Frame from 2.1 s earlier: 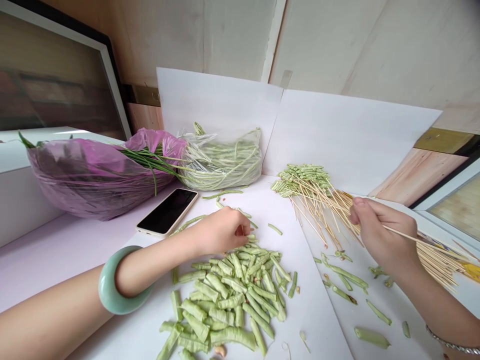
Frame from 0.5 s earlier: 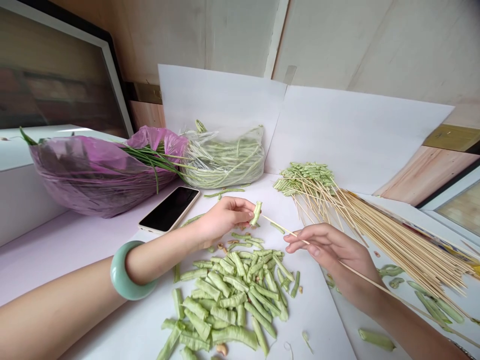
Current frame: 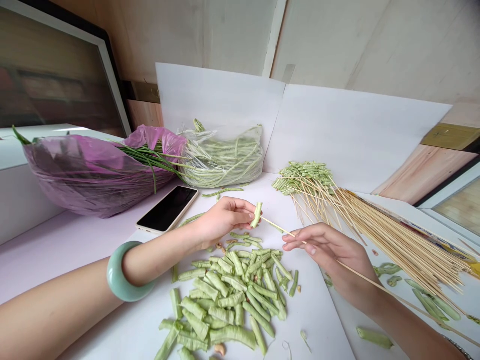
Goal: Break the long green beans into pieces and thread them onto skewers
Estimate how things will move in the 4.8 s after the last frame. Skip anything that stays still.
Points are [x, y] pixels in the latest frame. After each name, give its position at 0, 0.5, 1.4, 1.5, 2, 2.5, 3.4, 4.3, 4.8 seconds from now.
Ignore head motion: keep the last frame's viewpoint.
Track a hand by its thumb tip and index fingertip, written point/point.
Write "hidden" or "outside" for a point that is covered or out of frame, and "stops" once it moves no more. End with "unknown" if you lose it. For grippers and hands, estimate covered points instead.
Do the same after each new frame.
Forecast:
bamboo skewer: [353, 270] [353, 270] [347, 270] [343, 276] [362, 265] [356, 265] [352, 272] [352, 279] [364, 270]
thick green bean piece: [257, 215] [257, 217] [269, 231] [273, 240] [287, 221] [286, 226] [280, 233] [276, 238] [290, 224]
short green bean piece: hidden hidden hidden hidden hidden [260, 218] [261, 218] [265, 225] [282, 217]
left hand: [262, 218]/[261, 220] [267, 222]/[262, 227] [272, 236]/[271, 234] [276, 243]/[275, 240] [267, 255]/[274, 257] [264, 224]/[263, 220] [267, 222]/[263, 217] [270, 236]/[268, 223] [267, 241]/[267, 224]
right hand: [304, 241]/[297, 243] [304, 243]/[297, 250] [308, 249]/[302, 255] [304, 252]/[297, 257] [315, 232]/[309, 234] [313, 238]/[308, 242] [304, 244]/[297, 249] [301, 250]/[299, 256] [317, 238]/[314, 244]

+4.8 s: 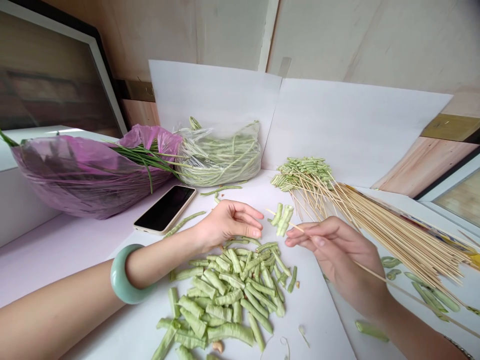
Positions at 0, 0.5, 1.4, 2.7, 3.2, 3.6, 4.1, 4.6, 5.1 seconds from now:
bamboo skewer: [359, 265] [355, 261] [343, 271] [345, 269] [345, 270] [341, 272] [340, 276] [336, 262] [352, 239]
thick green bean piece: [285, 221] [282, 219] [274, 230] [275, 226] [275, 229] [277, 234] [282, 239] [280, 232] [302, 212]
short green bean piece: [277, 214] [275, 213] [268, 224] [269, 221] [269, 223] [272, 228] [276, 233] [274, 226] [296, 207]
pale green bean piece: hidden hidden [256, 215] [263, 213] [265, 216] [268, 222] [272, 226] [269, 220] [290, 204]
left hand: [263, 238]/[263, 221] [241, 249]/[247, 257] [261, 222]/[255, 214] [263, 221]/[262, 217] [266, 226]/[263, 225] [272, 233]/[267, 230] [275, 238]/[272, 231] [271, 228]/[267, 225] [245, 231]/[249, 229]
right hand: [313, 234]/[309, 240] [309, 230]/[303, 235] [297, 243]/[292, 250] [302, 238]/[298, 243] [301, 240]/[298, 246] [298, 243]/[296, 250] [299, 243]/[299, 244] [300, 238]/[318, 254] [319, 219]/[335, 234]

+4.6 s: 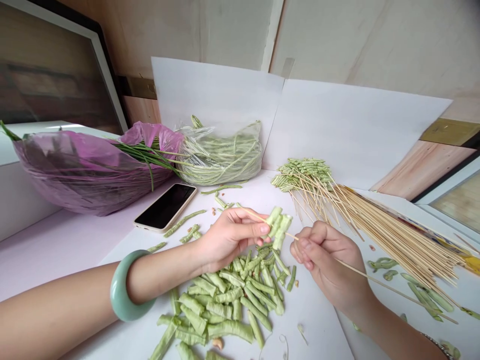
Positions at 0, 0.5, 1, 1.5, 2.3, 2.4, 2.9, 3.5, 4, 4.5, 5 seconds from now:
bamboo skewer: [337, 261] [354, 239] [349, 230] [347, 232] [338, 235] [334, 235] [323, 246] [347, 231] [345, 232] [340, 236] [340, 236]
thick green bean piece: [282, 231] [304, 212] [297, 227] [301, 225] [294, 225] [292, 225] [282, 231] [303, 212] [301, 215] [295, 220] [295, 220]
short green bean piece: [276, 225] [298, 207] [289, 224] [293, 221] [288, 222] [286, 222] [275, 227] [296, 208] [294, 211] [288, 216] [288, 216]
pale green bean piece: [271, 219] [292, 204] [283, 222] [287, 219] [282, 219] [280, 220] [269, 224] [290, 205] [289, 208] [283, 214] [283, 213]
slim green bean piece: hidden hidden [253, 218] [254, 213] [255, 213] [257, 214] [263, 223] [283, 205] [281, 208] [275, 213] [276, 213]
left hand: [273, 227]/[269, 224] [246, 230]/[250, 228] [253, 228]/[251, 223] [259, 221]/[252, 213] [262, 218]/[253, 213] [263, 221]/[255, 216] [270, 229]/[263, 221] [239, 243]/[240, 243] [255, 210]/[251, 210] [257, 204]/[251, 204] [257, 205]/[252, 205]
right hand: [302, 237]/[319, 254] [321, 219]/[336, 234] [319, 219]/[331, 238] [328, 220]/[336, 239] [314, 223]/[326, 239] [309, 225]/[322, 242] [300, 231]/[310, 248] [323, 212]/[333, 227] [321, 217]/[334, 232] [315, 222]/[327, 237] [317, 221]/[328, 236]

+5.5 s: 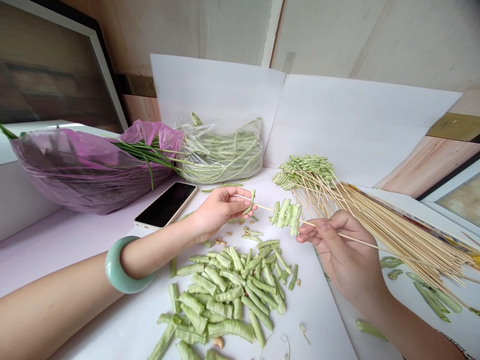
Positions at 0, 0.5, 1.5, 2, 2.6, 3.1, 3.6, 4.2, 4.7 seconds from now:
bamboo skewer: [339, 235] [338, 236] [336, 250] [333, 253] [330, 254] [329, 256] [330, 256] [335, 242] [339, 238]
thick green bean piece: [295, 220] [293, 221] [289, 228] [285, 229] [282, 230] [281, 229] [281, 229] [290, 221] [295, 217]
short green bean piece: [288, 215] [287, 217] [283, 223] [279, 224] [277, 224] [275, 225] [276, 225] [285, 217] [289, 213]
pale green bean piece: [283, 213] [282, 214] [278, 219] [275, 221] [273, 221] [272, 222] [272, 222] [281, 213] [285, 211]
slim green bean piece: [275, 213] [275, 213] [271, 218] [268, 220] [265, 220] [265, 221] [264, 221] [274, 211] [277, 210]
left hand: [257, 203]/[251, 198] [259, 209]/[253, 200] [263, 211]/[256, 202] [263, 216]/[256, 206] [261, 215]/[257, 208] [260, 215]/[258, 209] [260, 216]/[258, 210] [253, 210]/[249, 202] [257, 208]/[250, 203]
right hand: [317, 221]/[328, 237] [315, 223]/[327, 238] [307, 234]/[320, 251] [303, 237]/[315, 252] [301, 237]/[311, 253] [298, 237]/[308, 254] [297, 237]/[307, 251] [308, 226]/[316, 240] [312, 222]/[324, 236]

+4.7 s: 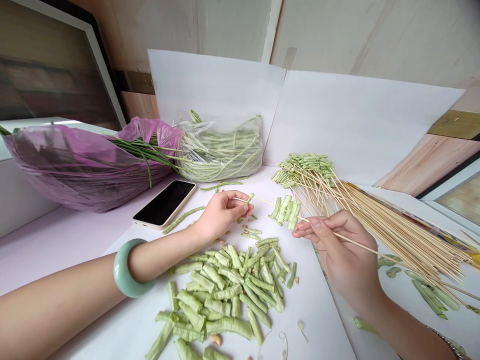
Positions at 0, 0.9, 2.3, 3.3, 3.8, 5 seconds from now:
bamboo skewer: [337, 236] [349, 232] [342, 250] [337, 255] [336, 258] [338, 254]
thick green bean piece: [294, 215] [300, 211] [290, 226] stops
short green bean piece: [288, 211] [294, 208] [284, 222] stops
pale green bean piece: [283, 209] [289, 205] [279, 218] stops
slim green bean piece: [276, 208] [281, 204] [271, 218] stops
left hand: [255, 206]/[249, 201] [247, 225]/[255, 225] [252, 209]/[251, 210] [257, 214]/[254, 215] [260, 215]/[258, 208] [254, 203]/[252, 203]
right hand: [311, 220]/[322, 234] [317, 214]/[329, 228] [311, 231]/[323, 250] [306, 238]/[319, 257] [301, 239]/[316, 255] [306, 234]/[315, 251]

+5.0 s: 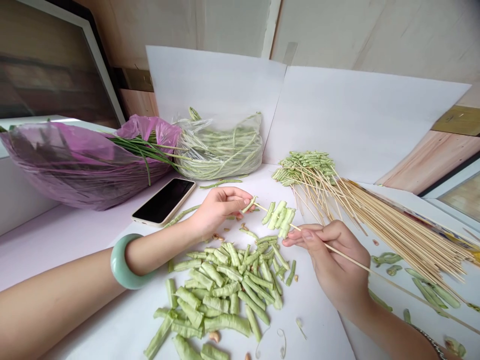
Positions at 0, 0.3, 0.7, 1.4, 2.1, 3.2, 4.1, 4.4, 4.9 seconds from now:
bamboo skewer: [337, 252] [335, 242] [335, 239] [363, 212] [364, 198] [361, 222] [363, 222] [360, 215] [347, 225]
thick green bean piece: [287, 223] [288, 221] [288, 219] [320, 213] [315, 238] [313, 249] [311, 243] [315, 225] [292, 228]
short green bean piece: [281, 218] [281, 216] [281, 215] [310, 212] [308, 241] [307, 251] [304, 245] [305, 223] [284, 226]
pale green bean piece: [276, 214] [276, 213] [275, 213] [302, 214] [302, 242] [302, 251] [299, 245] [298, 225] [279, 227]
slim green bean piece: [269, 213] [269, 212] [269, 211] [296, 215] [298, 247] [298, 256] [294, 249] [292, 228] [271, 228]
small green bean piece: [248, 205] [249, 207] [250, 206] [290, 216] [293, 247] [293, 255] [290, 248] [287, 229] [267, 228]
narrow green bean piece: hidden hidden hidden hidden hidden hidden [280, 252] [269, 231] [264, 228]
left hand: [253, 201]/[252, 200] [252, 204]/[252, 200] [254, 204]/[254, 198] [266, 224]/[268, 219] [270, 257]/[279, 266] [265, 262]/[287, 264] [271, 254]/[285, 248] [271, 228]/[266, 232] [273, 229]/[264, 224]
right hand: [305, 232]/[315, 248] [306, 226]/[316, 240] [303, 220]/[315, 235] [335, 200]/[351, 218] [319, 210]/[339, 229] [318, 225]/[340, 252] [319, 221]/[336, 247] [337, 205]/[349, 224] [311, 217]/[323, 235]

